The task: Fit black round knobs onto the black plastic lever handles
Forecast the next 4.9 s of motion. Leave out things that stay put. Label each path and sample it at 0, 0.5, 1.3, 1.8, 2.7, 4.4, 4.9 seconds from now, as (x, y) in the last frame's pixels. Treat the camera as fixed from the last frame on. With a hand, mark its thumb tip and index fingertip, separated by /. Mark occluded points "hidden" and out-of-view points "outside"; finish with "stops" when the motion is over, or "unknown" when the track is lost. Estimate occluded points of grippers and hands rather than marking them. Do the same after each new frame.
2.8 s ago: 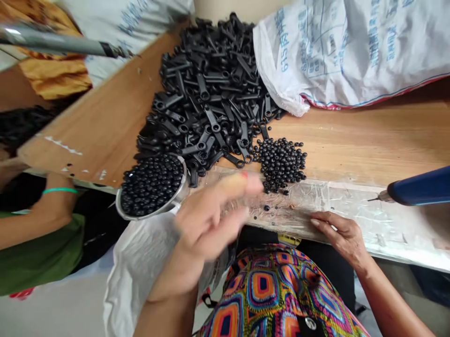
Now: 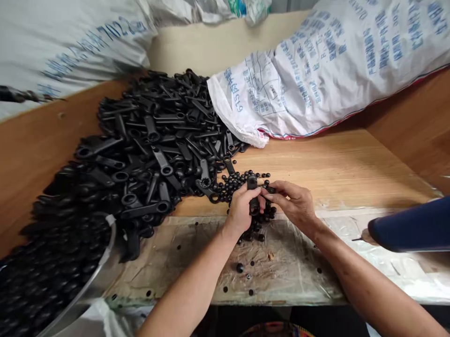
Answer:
black plastic lever handle: (253, 194) (252, 196) (262, 191) (264, 191) (303, 233) (268, 164) (310, 147)
left hand: (261, 189)/(265, 188) (266, 195)/(266, 188) (261, 195)/(264, 185) (262, 195)/(261, 183) (290, 238)/(297, 222) (215, 180)/(223, 173) (191, 177)/(190, 166)
right hand: (269, 195)/(266, 194) (269, 202)/(261, 195) (275, 197)/(271, 188) (274, 195)/(268, 191) (297, 204)/(294, 191) (269, 167)/(271, 163) (302, 146)/(306, 144)

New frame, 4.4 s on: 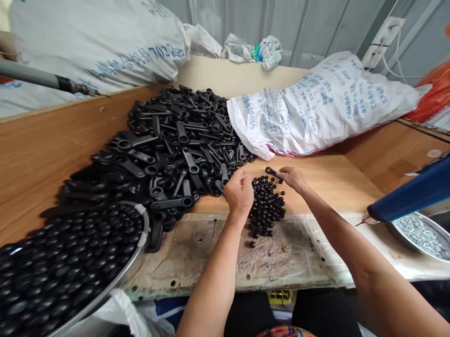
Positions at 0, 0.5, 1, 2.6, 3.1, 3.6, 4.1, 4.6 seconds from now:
black plastic lever handle: (274, 173) (307, 163) (350, 163) stops
black plastic lever handle: hidden (233, 168) (220, 168) (216, 168) (233, 170) (263, 183) (268, 185) (269, 187)
left hand: (246, 178)/(250, 173) (231, 172)/(229, 164) (219, 170)/(215, 163) (222, 171)/(221, 164) (242, 173)/(242, 172) (276, 185)/(273, 186) (273, 190)/(276, 187) (269, 187)/(267, 176)
right hand: (278, 174)/(278, 172) (302, 160)/(304, 159) unknown

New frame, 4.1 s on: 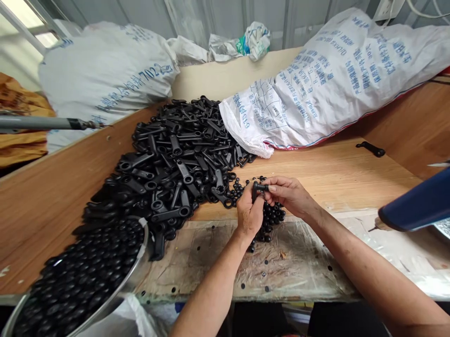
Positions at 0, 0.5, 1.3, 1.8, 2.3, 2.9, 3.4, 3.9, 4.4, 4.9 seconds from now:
black plastic lever handle: (257, 190) (259, 190) (289, 210) (312, 239) (322, 205) (333, 165) (365, 162) stops
black plastic lever handle: hidden hidden hidden hidden hidden hidden (219, 191) (217, 181) (222, 186) (241, 185)
left hand: (262, 195)/(265, 192) (258, 192)/(256, 179) (284, 218)/(288, 202) (304, 245)/(306, 243) (302, 243)/(303, 243) (224, 186)/(223, 175) (174, 188)/(169, 179) (197, 178)/(201, 172) (230, 181)/(228, 174) (254, 189)/(252, 187)
right hand: (270, 189)/(263, 187) (270, 187)/(265, 189) (291, 175)/(287, 178) (301, 199)/(292, 186) (298, 220)/(292, 197) (313, 183)/(313, 173) (222, 210)/(227, 210) (230, 190)/(233, 192) (278, 177)/(272, 171) (272, 178)/(267, 176)

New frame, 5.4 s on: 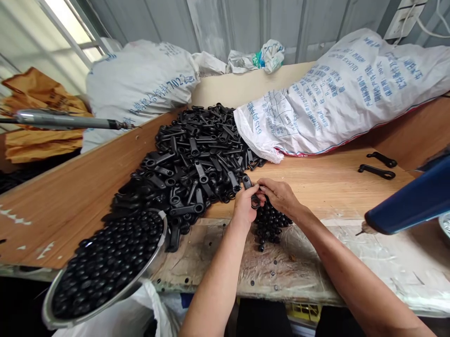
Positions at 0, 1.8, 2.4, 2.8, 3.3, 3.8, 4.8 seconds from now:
black plastic lever handle: (251, 192) (256, 185) (259, 185) (265, 186) (316, 233) (296, 217) (405, 188)
left hand: (260, 185)/(258, 186) (262, 190)/(261, 181) (261, 188)/(256, 175) (262, 192)/(261, 180) (306, 231)/(307, 224) (295, 224)/(295, 219) (238, 185)/(231, 185)
right hand: (262, 188)/(256, 188) (267, 184)/(263, 183) (267, 183)/(264, 185) (271, 185)/(269, 188) (342, 184)/(318, 168) (297, 222)/(290, 217) (293, 207)/(292, 205)

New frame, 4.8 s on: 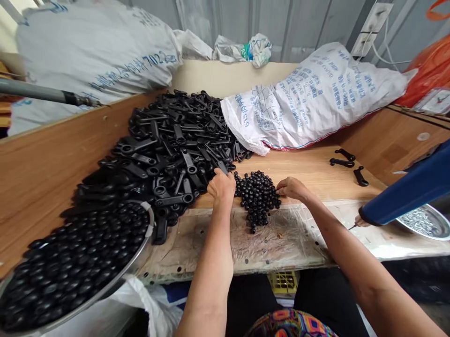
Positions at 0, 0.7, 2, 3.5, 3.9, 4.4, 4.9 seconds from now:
black plastic lever handle: (222, 168) (223, 172) (261, 181) hidden (268, 185) stops
black round knob: hidden hidden (278, 181) (277, 192) (275, 187) (274, 180) (274, 181)
left hand: (228, 174)/(220, 175) (223, 174)/(217, 170) (277, 183)/(274, 187) unknown
right hand: (278, 193)/(278, 192) (277, 189)/(274, 189) (279, 183)/(277, 179) (278, 193)/(274, 193) (278, 188)/(276, 192) (277, 183)/(275, 179) (278, 182)/(274, 178)

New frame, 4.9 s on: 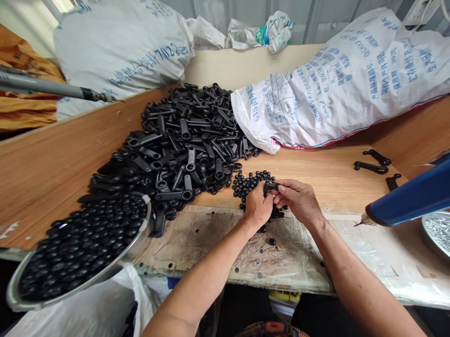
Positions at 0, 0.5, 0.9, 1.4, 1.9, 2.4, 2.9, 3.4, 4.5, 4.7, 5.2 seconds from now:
black plastic lever handle: (269, 188) (272, 191) (289, 212) (298, 215) (302, 216) (304, 222) (309, 240) (308, 239) (350, 207) stops
black round knob: (276, 187) (276, 189) (287, 199) (301, 212) (304, 215) hidden hidden hidden hidden hidden hidden
left hand: (270, 191)/(273, 189) (272, 194)/(271, 186) (282, 206)/(284, 201) (289, 212)/(291, 210) (290, 215)/(290, 214) (287, 220)/(288, 217) (294, 236)/(294, 239) (287, 227)/(289, 223) (135, 183)/(140, 167) (141, 179)/(148, 166) (200, 158)/(212, 160)
right hand: (279, 189)/(276, 183) (279, 188)/(275, 188) (295, 207)/(287, 200) (305, 217)/(300, 215) (308, 216)/(304, 218) (304, 216)/(301, 222) (314, 205)/(299, 188) (294, 232)/(286, 217) (218, 185)/(218, 181) (219, 181)/(220, 180) (219, 162)/(216, 165)

